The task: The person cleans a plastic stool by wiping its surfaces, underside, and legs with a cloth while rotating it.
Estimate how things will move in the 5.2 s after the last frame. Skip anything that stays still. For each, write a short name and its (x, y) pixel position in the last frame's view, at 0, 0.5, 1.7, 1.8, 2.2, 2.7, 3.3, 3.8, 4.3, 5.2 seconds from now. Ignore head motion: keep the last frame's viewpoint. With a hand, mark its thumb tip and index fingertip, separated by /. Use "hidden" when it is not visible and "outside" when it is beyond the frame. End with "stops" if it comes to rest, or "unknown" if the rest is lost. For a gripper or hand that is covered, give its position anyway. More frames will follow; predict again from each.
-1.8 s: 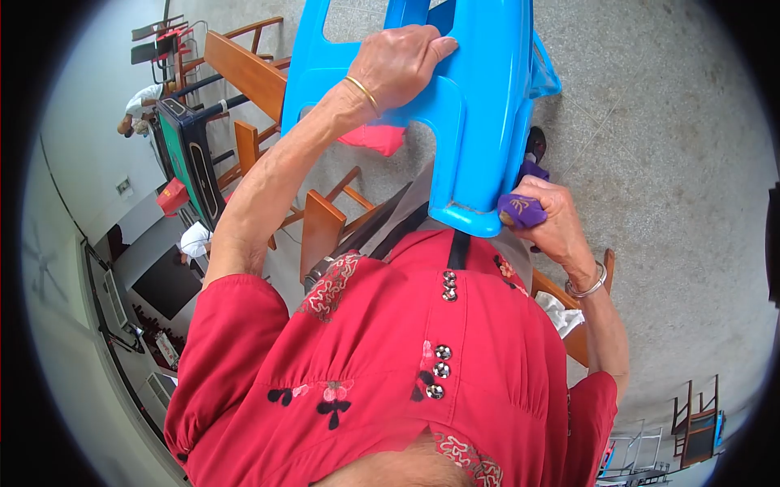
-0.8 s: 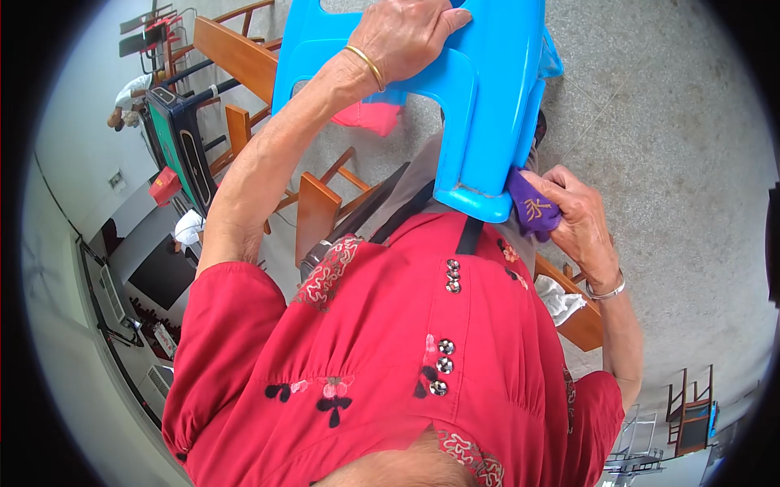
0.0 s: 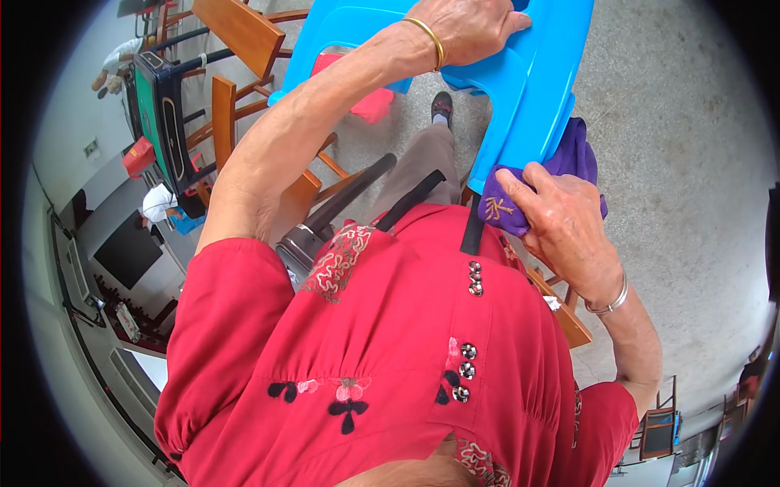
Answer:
blue plastic stool: (500, 61) (487, 65) (485, 54) (488, 55) (483, 53) (463, 35) (443, 25) (420, 15) (404, 17) (359, 36)
purple cloth: (539, 180) (541, 195) (565, 133) (549, 148) (574, 61) (558, 116) (535, 32) (495, 50) (532, 58) (464, 52)
left hand: (509, 28)/(503, 22) (510, 29)/(501, 25) (509, 28)/(495, 26) (507, 26)/(494, 25) (528, 25)/(494, 29) outside outside outside outside (325, 9)/outside
right hand: (531, 218)/(511, 182) (533, 226)/(530, 190) (539, 177)/(513, 149) (531, 195)/(505, 167) (586, 61)/(557, 30) (556, 113)/(531, 68) (555, 41)/(505, 9) (508, 46)/(459, 29) (537, 72)/(499, 50) (469, 66)/(423, 41)

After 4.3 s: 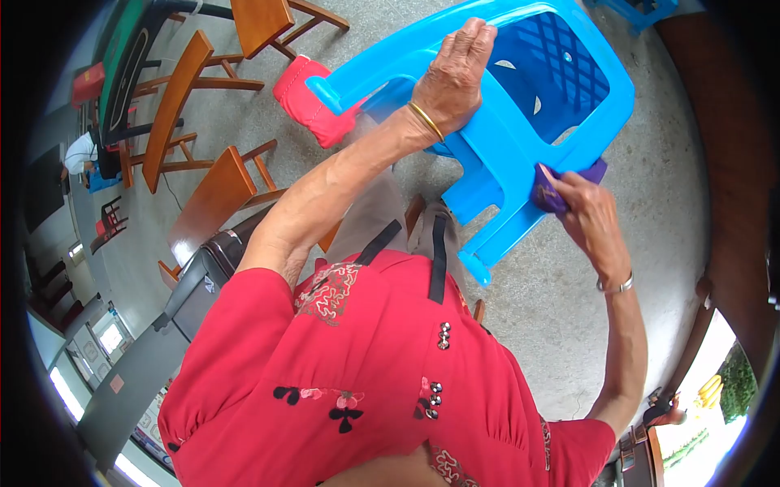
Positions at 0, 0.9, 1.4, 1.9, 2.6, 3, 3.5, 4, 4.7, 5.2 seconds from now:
blue plastic stool: (502, 116) (471, 113) (476, 110) (503, 121) (506, 136) (504, 140) (494, 130) stops
purple cloth: (561, 186) (531, 169) (524, 149) (529, 223) (514, 244) (526, 227) (475, 263) (491, 248) (506, 218) (511, 209)
left hand: (470, 66)/(493, 28) (445, 61)/(440, 12) (440, 61)/(436, 8) (468, 58)/(473, 28) (472, 55)/(478, 32) (477, 58)/(484, 36) (474, 55)/(479, 33) (475, 57)/(479, 34) (479, 59)/(484, 40) (480, 57)/(485, 41)
right hand: (558, 195)/(542, 171) (525, 177)/(504, 141) (513, 132)/(506, 118) (535, 239)/(534, 192) (512, 260)/(512, 227) (537, 238)/(534, 209) (477, 269)/(481, 249) (472, 260)/(478, 246) (501, 219)/(510, 206) (505, 208)/(516, 196)

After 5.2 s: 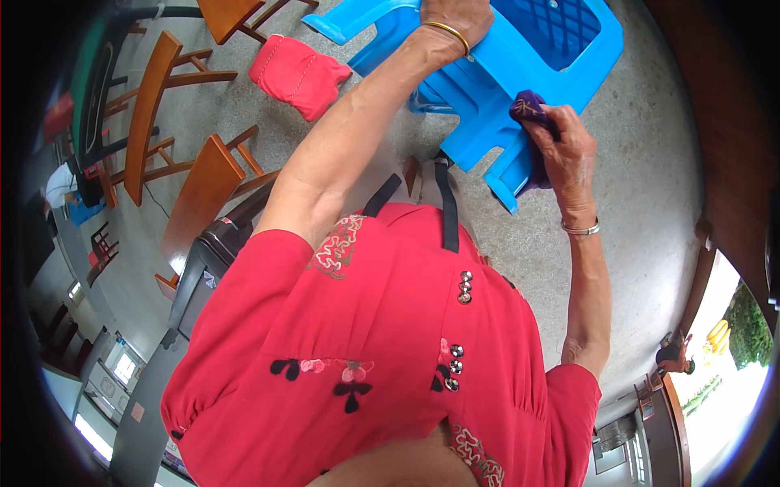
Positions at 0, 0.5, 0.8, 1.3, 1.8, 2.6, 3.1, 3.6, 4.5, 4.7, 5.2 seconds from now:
blue plastic stool: (500, 61) (502, 61) (505, 71) (516, 77) (525, 39) (505, 45) (508, 49) (524, 44) (510, 41) (510, 44) (511, 49)
purple cloth: (531, 128) (523, 186) (522, 179) (536, 211) (533, 186) (580, 185) (581, 194) (585, 172) (566, 186) (555, 186) (578, 188)
right hand: (526, 128)/(535, 114) (526, 185)/(535, 170) (500, 208)/(507, 173) (525, 218)/(531, 196) (520, 204)/(522, 177) (566, 206)/(582, 202) (564, 200)/(574, 190) (569, 175)/(575, 170) (550, 184)/(572, 169) (547, 183)/(566, 167) (561, 178)/(565, 172)

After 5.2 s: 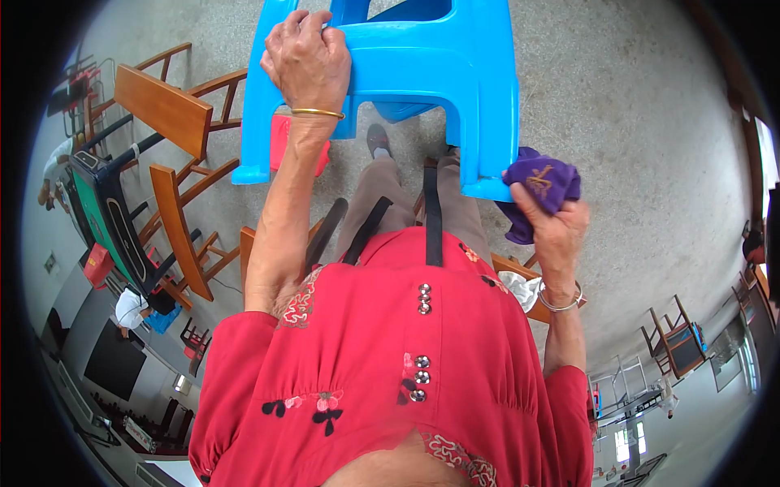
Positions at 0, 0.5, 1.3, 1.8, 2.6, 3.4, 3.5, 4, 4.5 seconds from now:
blue plastic stool: (396, 61) (383, 62) (385, 62) (377, 55) (383, 53) (385, 46) (387, 43) (405, 33) (440, 25)
purple cloth: (540, 189) (492, 200) (497, 172) (457, 186) (526, 168) (501, 85) (508, 113) (522, 44) (580, 208)
left hand: (326, 31)/(327, 14) (319, 34)/(316, 22) (323, 31)/(320, 16) (321, 30)/(316, 15) (322, 26)/(317, 12) (320, 29)/(321, 10) (319, 29)/(322, 10) (339, 16)/outside (439, 9)/(411, 12)
right hand: (511, 190)/(519, 174) (481, 205)/(477, 177) (488, 203)/(520, 138) (494, 191)/(479, 141) (536, 161)/(528, 145) (490, 99)/(504, 99) (492, 143)/(504, 141) outside (599, 209)/(597, 220)

